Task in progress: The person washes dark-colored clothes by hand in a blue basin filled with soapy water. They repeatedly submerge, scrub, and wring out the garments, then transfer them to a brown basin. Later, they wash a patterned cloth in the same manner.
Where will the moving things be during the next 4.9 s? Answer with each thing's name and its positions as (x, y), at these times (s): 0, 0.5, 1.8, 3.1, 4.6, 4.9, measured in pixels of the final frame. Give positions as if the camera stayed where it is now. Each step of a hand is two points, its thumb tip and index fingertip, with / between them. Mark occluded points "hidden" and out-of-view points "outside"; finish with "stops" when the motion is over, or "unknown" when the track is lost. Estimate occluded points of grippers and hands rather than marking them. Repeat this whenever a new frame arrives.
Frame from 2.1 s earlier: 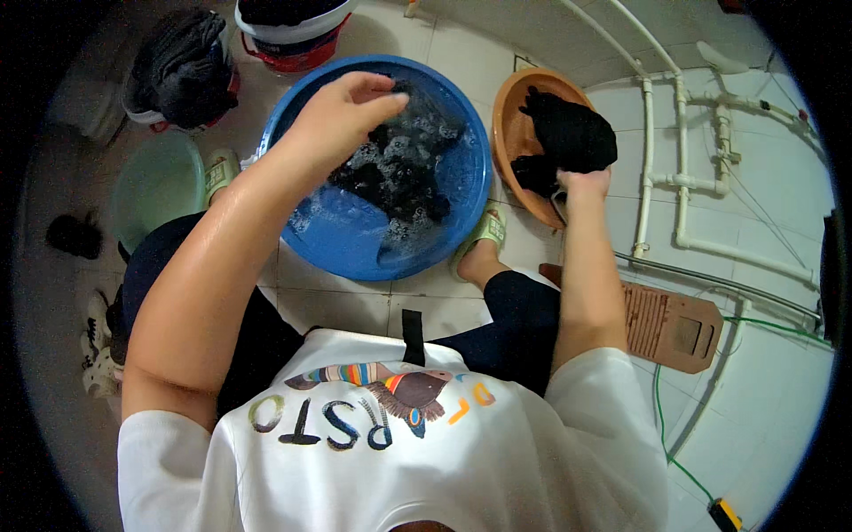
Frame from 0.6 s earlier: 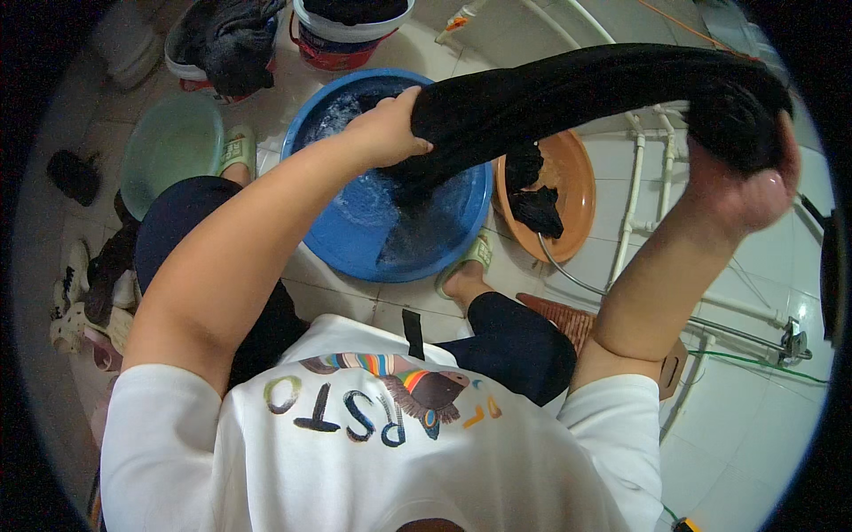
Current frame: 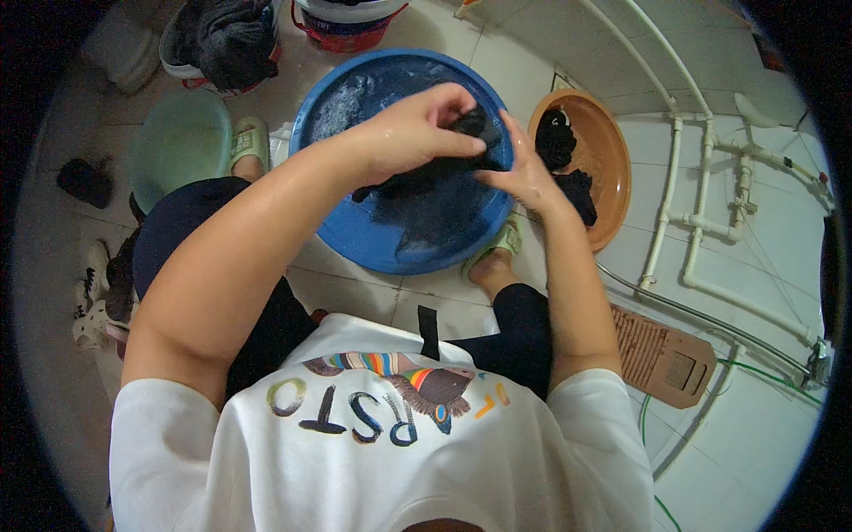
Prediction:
black garment with white lettering: (437, 166) (421, 176) (511, 118) (446, 173) (459, 188) (453, 193)
left hand: (480, 149)/(477, 125) (442, 78)/(438, 77) (451, 103)/(460, 89) (445, 104)/(456, 118) (439, 120)/(433, 121) (437, 138)/(428, 134)
right hand: (480, 172)/(503, 115) (466, 193)/(478, 167) (585, 154)/(592, 127) (449, 172)/(456, 156) (446, 216)/(447, 212) (429, 224)/(431, 215)

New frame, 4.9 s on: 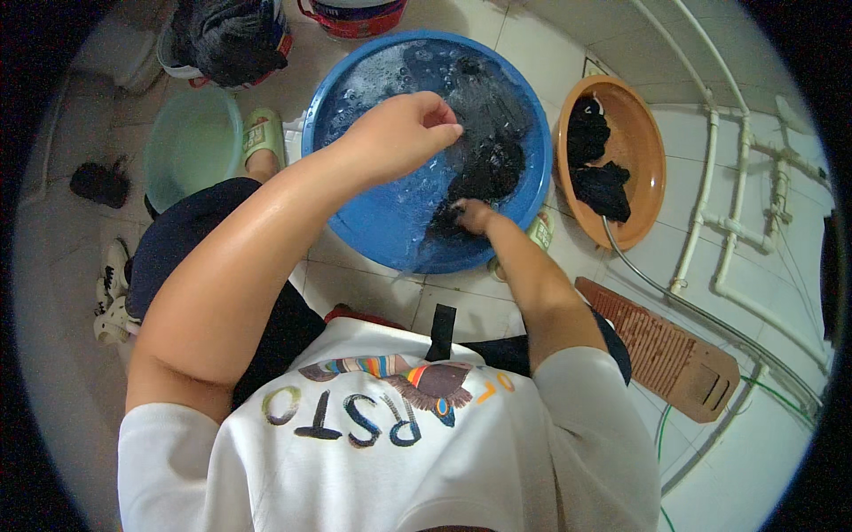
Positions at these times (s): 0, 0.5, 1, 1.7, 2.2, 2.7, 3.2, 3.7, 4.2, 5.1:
black garment with white lettering: (479, 184) (591, 194) (523, 115) (498, 130) (478, 154) (465, 176) (455, 183) (605, 148) (583, 121) (583, 121)
gray garment: (485, 101) (485, 101) (485, 101) (485, 101) (485, 101) (485, 101) (485, 101) (485, 101) (477, 135) (577, 106)
left hand: (455, 134)/(446, 127) (453, 190)/(474, 107) (475, 90)/(479, 69) (444, 37)/(471, 58) (482, 79)/(487, 66) (456, 98)/(467, 112) (432, 119)/(446, 133) (449, 87)/(447, 94) (427, 58)/(438, 72) (429, 54)/(446, 73)
right hand: (454, 217)/(457, 206) (717, 171)/(684, 125) (614, 132)/(593, 127) (554, 102)/(511, 77) (559, 114)/(470, 98) (508, 123)/(515, 118) (473, 139)/(488, 134) (631, 169)/(620, 160) (473, 172)/(494, 151) (671, 104)/(688, 70)

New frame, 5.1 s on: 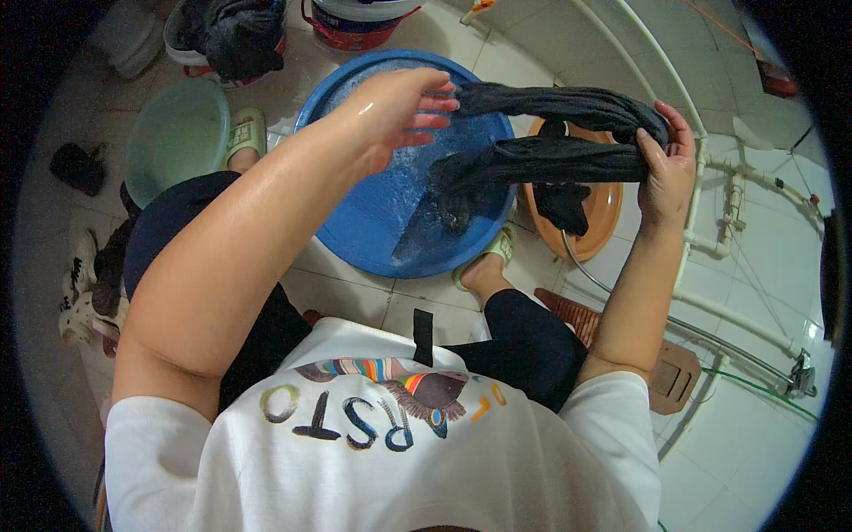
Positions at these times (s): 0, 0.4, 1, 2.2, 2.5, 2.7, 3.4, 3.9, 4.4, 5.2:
gray garment: (586, 133) (474, 137) (454, 133) (510, 109) (464, 147) (458, 162) (563, 164) (649, 209) (585, 228) (516, 166)
left hand: (446, 75)/(453, 93) (441, 81)/(448, 98) (438, 90)/(444, 108) (440, 72)/(445, 89) (440, 81)/(446, 100) (438, 89)/(443, 106) (445, 166)/(447, 129) (456, 123)/(457, 109) (493, 231)/(538, 184) (446, 65)/(481, 94)
right hand: (639, 133)/(656, 104) (494, 138)/(498, 113) (435, 174)/(440, 182) (575, 138)/(574, 133) (468, 182)/(480, 164) (438, 215)/(441, 209) (568, 170)/(561, 146) (664, 226)/(663, 158) (529, 153)/(470, 136) (529, 132)/(504, 122)

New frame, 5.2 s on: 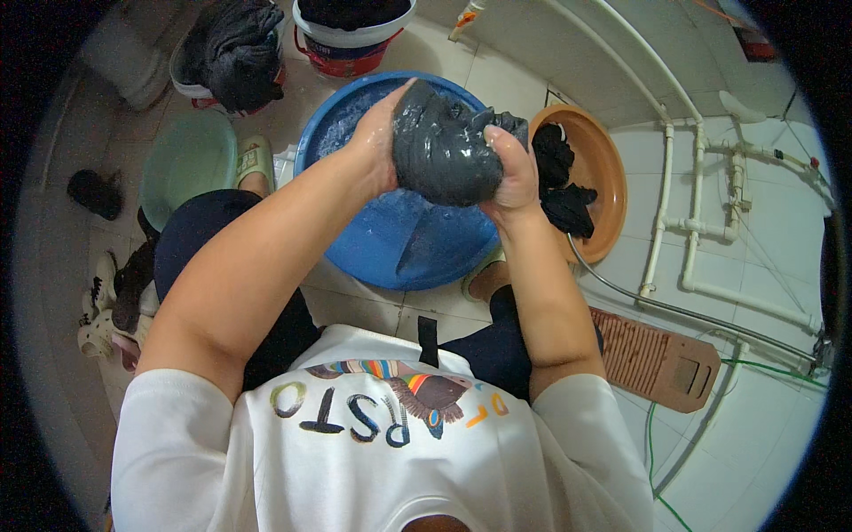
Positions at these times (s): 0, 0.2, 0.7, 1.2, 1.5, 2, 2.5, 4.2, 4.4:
gray garment: (446, 149) (432, 165) (442, 137) (474, 150) (435, 158) (436, 175) (548, 127) (551, 145) (557, 154)
left hand: (414, 79)/(450, 101) (422, 100)/(447, 122) (405, 75)/(413, 91) (438, 97)/(436, 94) (424, 94)/(426, 98) (422, 87)/(429, 96) (419, 81)/(423, 90) (433, 187)/(453, 120) (438, 181)/(440, 158)
right hand: (492, 128)/(470, 122) (449, 160)/(455, 148) (497, 119)/(474, 124) (528, 139)/(533, 138) (450, 196)/(457, 175) (448, 219)/(444, 205) (609, 98)/(611, 90) (621, 182)/(637, 129) (657, 197)/(661, 142)

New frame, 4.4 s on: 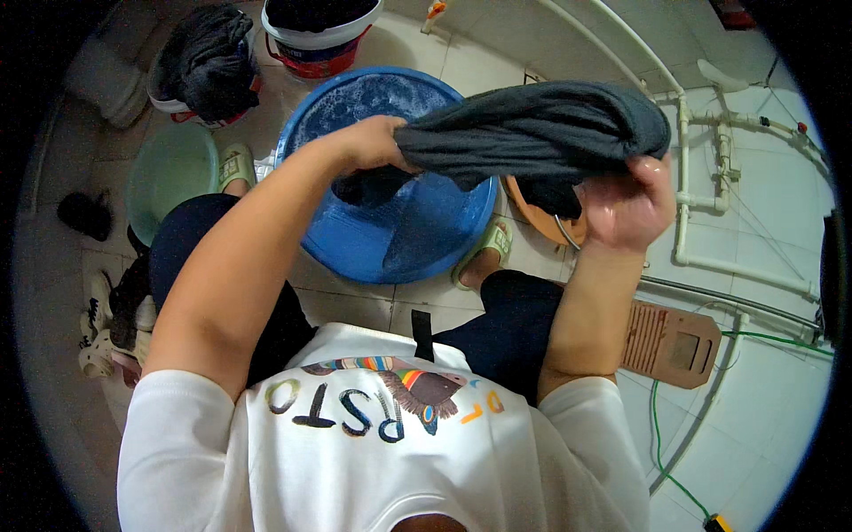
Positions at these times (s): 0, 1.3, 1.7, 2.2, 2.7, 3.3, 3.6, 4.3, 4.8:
gray garment: (530, 132) (430, 125) (410, 158) (362, 222) (439, 164) (552, 161) (556, 142) stops
long dark gray garment: (208, 60) (208, 60) (208, 60) (208, 60) (208, 60) (208, 60) (208, 60) (172, 64) (211, 69)
left hand: (415, 170)/(416, 148) (382, 63)/(413, 83) (402, 108)/(421, 123) (416, 175)/(415, 174) (410, 121)/(398, 136) (398, 115)/(382, 120) (414, 124)/(405, 131) (256, 49)/(252, 48) (246, 47)/(256, 47)
right hand: (635, 164)/(633, 107) (477, 96)/(457, 84) (403, 158)/(405, 131) (370, 246)/(380, 236) (496, 154)/(475, 149) (586, 177)/(579, 162) (574, 146)/(564, 137) (215, 104)/(223, 67) (295, 79)/(294, 66)

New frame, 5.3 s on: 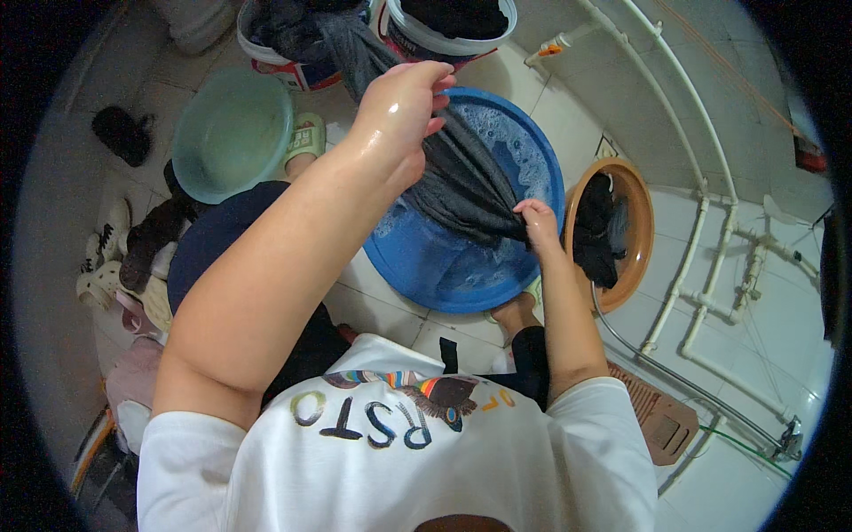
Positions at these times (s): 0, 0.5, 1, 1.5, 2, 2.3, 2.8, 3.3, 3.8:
long dark gray garment: (450, 166) (384, 99) (383, 87) (497, 195) (476, 186) (463, 198) (592, 209) (535, 209) (497, 200)
left hand: (445, 66)/(451, 73) (473, 110)/(473, 117) (454, 69)/(461, 74) (461, 77)/(466, 84) (489, 122)/(492, 134) (494, 125)/(497, 137) (510, 107)/(515, 115) (513, 114)/(517, 125) (512, 131)/(516, 140)
right hand: (523, 208)/(516, 204) (383, 100)/(411, 62) (386, 83)/(383, 80) (569, 212)/(554, 203) (483, 222)/(504, 210) (485, 224)/(493, 234) (669, 226)/(665, 209) (576, 205)/(593, 190) (486, 234)/(496, 217)

